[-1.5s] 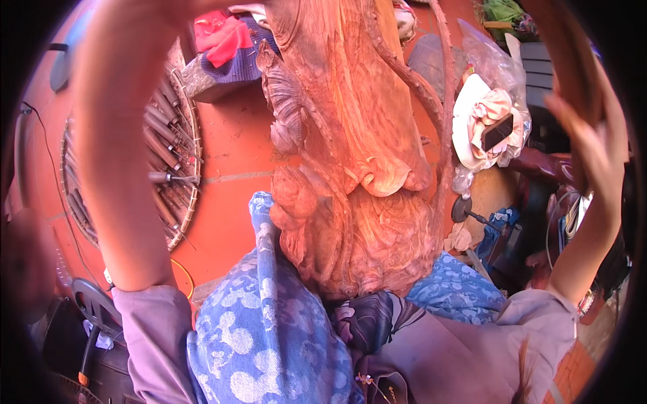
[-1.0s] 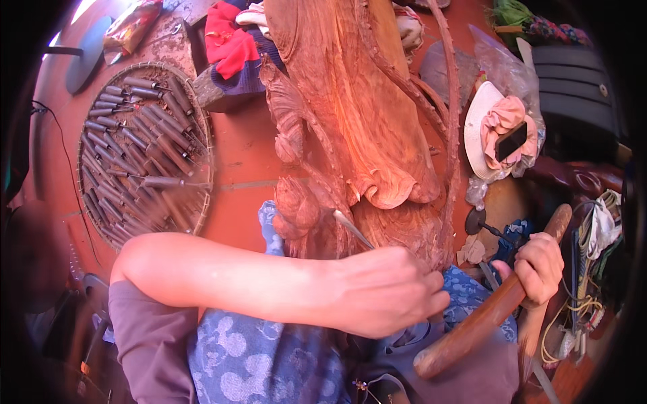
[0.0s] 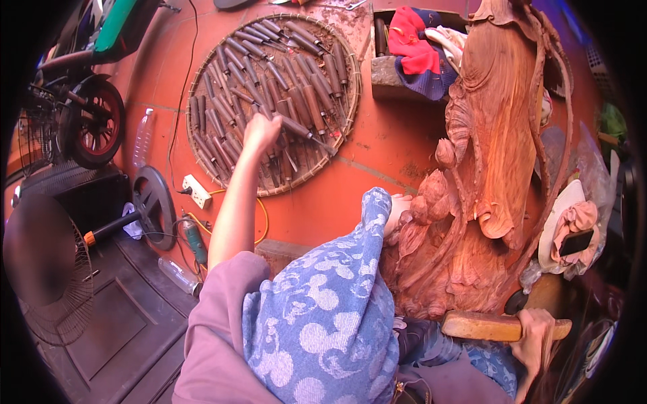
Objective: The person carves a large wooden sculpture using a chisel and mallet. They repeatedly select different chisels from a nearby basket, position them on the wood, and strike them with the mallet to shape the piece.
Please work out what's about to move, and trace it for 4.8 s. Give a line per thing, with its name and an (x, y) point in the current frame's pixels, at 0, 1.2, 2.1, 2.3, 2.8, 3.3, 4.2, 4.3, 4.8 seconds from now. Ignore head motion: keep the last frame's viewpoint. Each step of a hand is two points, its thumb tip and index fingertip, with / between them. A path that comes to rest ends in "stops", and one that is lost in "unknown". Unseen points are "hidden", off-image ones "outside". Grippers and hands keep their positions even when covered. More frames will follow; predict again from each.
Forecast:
wooden mallet: (500, 327) (500, 325) (499, 329) (497, 332) (510, 388) (501, 370) (503, 377) (504, 379) (508, 370)
chisel with shiny flared blade: hidden hidden hidden (219, 96) (478, 269) (476, 261) (484, 247) stops
left hand: (281, 117)/(268, 127) (256, 115)/(243, 114) (230, 144)/(223, 154) (227, 99)/(227, 94) (471, 356)/(469, 329) (481, 350)/(468, 323) (504, 334)/(486, 314) (504, 338)/(485, 317) (507, 331)/(487, 312)
right hand: (512, 333)/(520, 323) (514, 330)/(521, 320) (513, 332)/(519, 325) (513, 333)/(519, 324) (515, 356)/(539, 356) (517, 338)/(528, 345) (526, 333)/(536, 349) (525, 333)/(536, 349) (532, 325)/(542, 340)

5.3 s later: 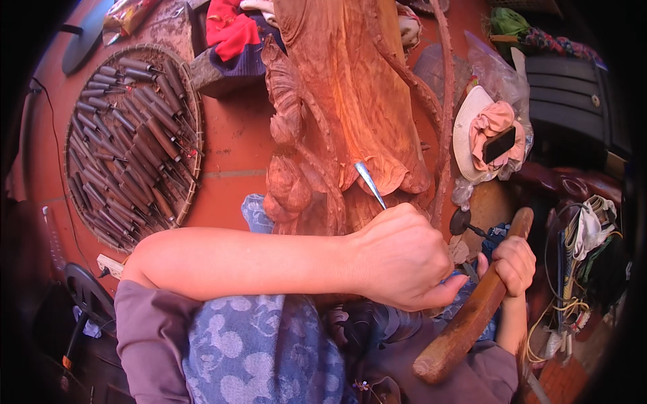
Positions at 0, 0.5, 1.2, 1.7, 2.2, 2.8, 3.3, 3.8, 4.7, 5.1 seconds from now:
wooden mallet: (481, 305) (479, 300) (477, 295) (470, 295) (468, 291) (462, 285) (461, 282) (459, 279) (457, 289) (455, 293)
chisel with shiny flared blade: (383, 204) (380, 200) (375, 196) (370, 192) (368, 188) (363, 183) (361, 176) (361, 172) (370, 202) (361, 178)
left hand: (448, 282)/(415, 272) (445, 277)/(408, 266) (437, 279)/(401, 266) (429, 277)/(395, 262) (421, 268)/(390, 256) (418, 269)/(386, 252) (414, 264)/(382, 249) (410, 259)/(380, 241) (413, 286)/(384, 275) (404, 265)/(380, 252)
right hand: (482, 248)/(497, 258) (477, 246)/(494, 254) (479, 241)/(496, 253) (472, 244)/(491, 256) (468, 243)/(487, 252) (473, 241)/(491, 251) (469, 240)/(488, 249) (471, 239)/(485, 247) (461, 248)/(486, 252) (458, 255)/(477, 262)

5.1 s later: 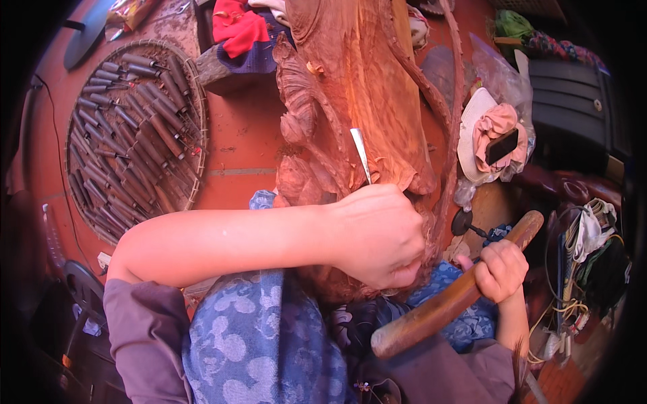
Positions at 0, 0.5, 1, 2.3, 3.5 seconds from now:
wooden mallet: (459, 294) (462, 288) (458, 276) (463, 270) (461, 288)
chisel with shiny flared blade: (369, 179) (365, 172) (363, 168) (366, 166) (360, 170)
left hand: (411, 266)/(387, 253) (403, 260)/(380, 244) (400, 254)/(377, 240) (414, 242)/(388, 231) (388, 259)/(373, 246)
right hand: (462, 257)/(480, 264) (469, 243)/(486, 250) (469, 238)/(485, 242) (477, 234)/(491, 239) (470, 243)/(489, 250)

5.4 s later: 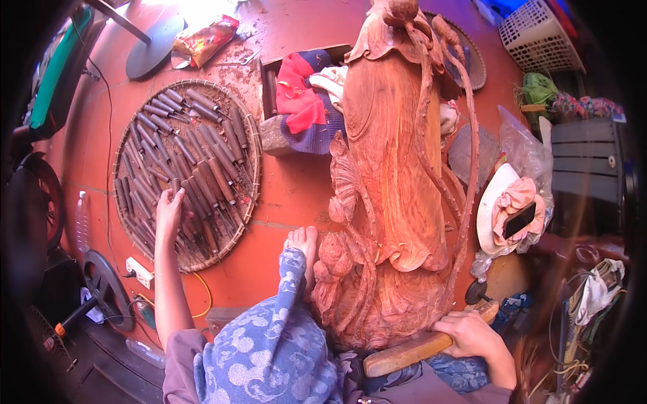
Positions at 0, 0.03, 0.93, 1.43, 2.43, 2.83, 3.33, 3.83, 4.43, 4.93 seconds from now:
wooden mallet: (427, 345) (429, 345) (419, 343) (421, 335) (415, 342) (417, 343) (422, 340) (425, 339) (429, 337) (438, 330)
left hand: (181, 188)/(180, 192) (181, 188)/(180, 193) (164, 212)/(166, 218) (179, 210)/(172, 215) (377, 265)/(383, 185) (256, 146)/(265, 143) (273, 171)/(275, 155) (270, 216)/(285, 202) (288, 225)/(302, 213) (319, 233)/(313, 234)
right hand: (445, 350)/(437, 331) (445, 349)/(438, 330) (433, 345)/(431, 327) (433, 344)/(436, 324) (428, 347)/(431, 330) (429, 348)/(431, 331) (431, 347)/(433, 328) (433, 347)/(434, 327) (436, 343)/(434, 324) (438, 339)/(439, 323)

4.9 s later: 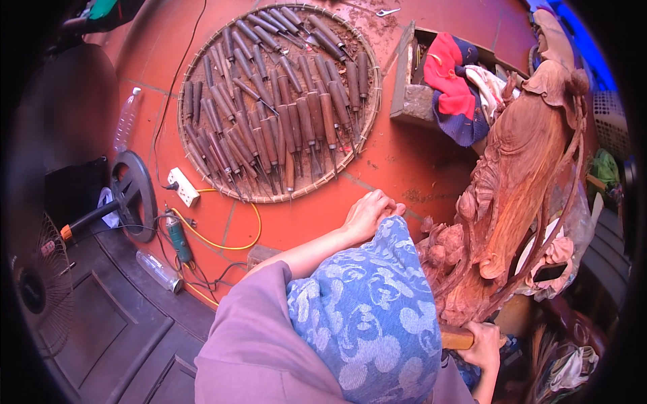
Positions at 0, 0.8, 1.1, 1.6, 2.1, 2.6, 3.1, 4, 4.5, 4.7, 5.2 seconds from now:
wooden mallet: (461, 339) (450, 339) (447, 339) (448, 335) (559, 328) hidden hidden hidden hidden hidden hidden
chisel with dark narrow blade: hidden hidden (297, 153) (298, 144) (509, 153) (604, 159) (589, 111) (585, 103) (585, 109) (583, 109) (583, 114)
left hand: (401, 211)/(391, 209) (301, 155)/(296, 145) (301, 156)/(295, 144) (301, 158)/(294, 152) (519, 194)/(517, 164) unknown
right hand: (457, 347)/(465, 334) (453, 350)/(462, 332) (452, 349)/(460, 332) (453, 347)/(462, 329) (531, 349)/(558, 332) unknown

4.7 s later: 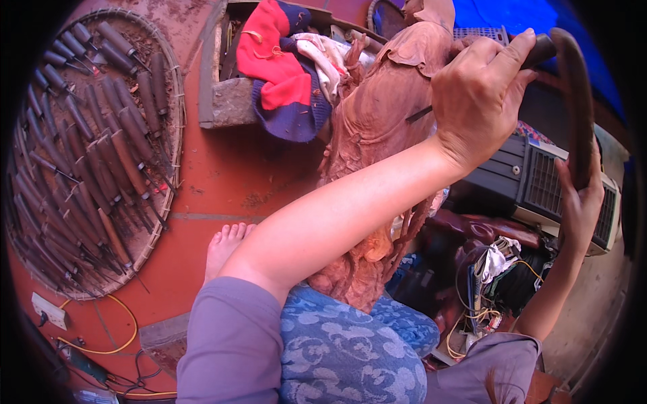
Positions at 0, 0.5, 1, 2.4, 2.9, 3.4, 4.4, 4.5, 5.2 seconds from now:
wooden mallet: (580, 113) (579, 120) (581, 126) (583, 197) (580, 204) (578, 210) (586, 209) (590, 205) (589, 155)
chisel with dark narrow blade: (481, 81) (480, 87) (478, 93) (476, 113) (477, 122) (471, 134) (479, 102) (480, 102) (480, 114)
left hand: (529, 81)/(528, 38) (529, 85)/(526, 41) (533, 96)/(531, 54) (535, 122)/(535, 82) (533, 135)/(533, 95) (530, 147)/(528, 108) (546, 98)/(527, 78) (548, 103)/(529, 79) (548, 118)/(533, 86)
right hand: (564, 156)/(582, 133) (560, 160)/(574, 142) (559, 167)/(570, 154) (558, 192)/(574, 170) (549, 201)/(569, 177) (546, 207)/(567, 187) (570, 196)/(594, 162) (570, 190)/(591, 161) (559, 188)/(571, 178)

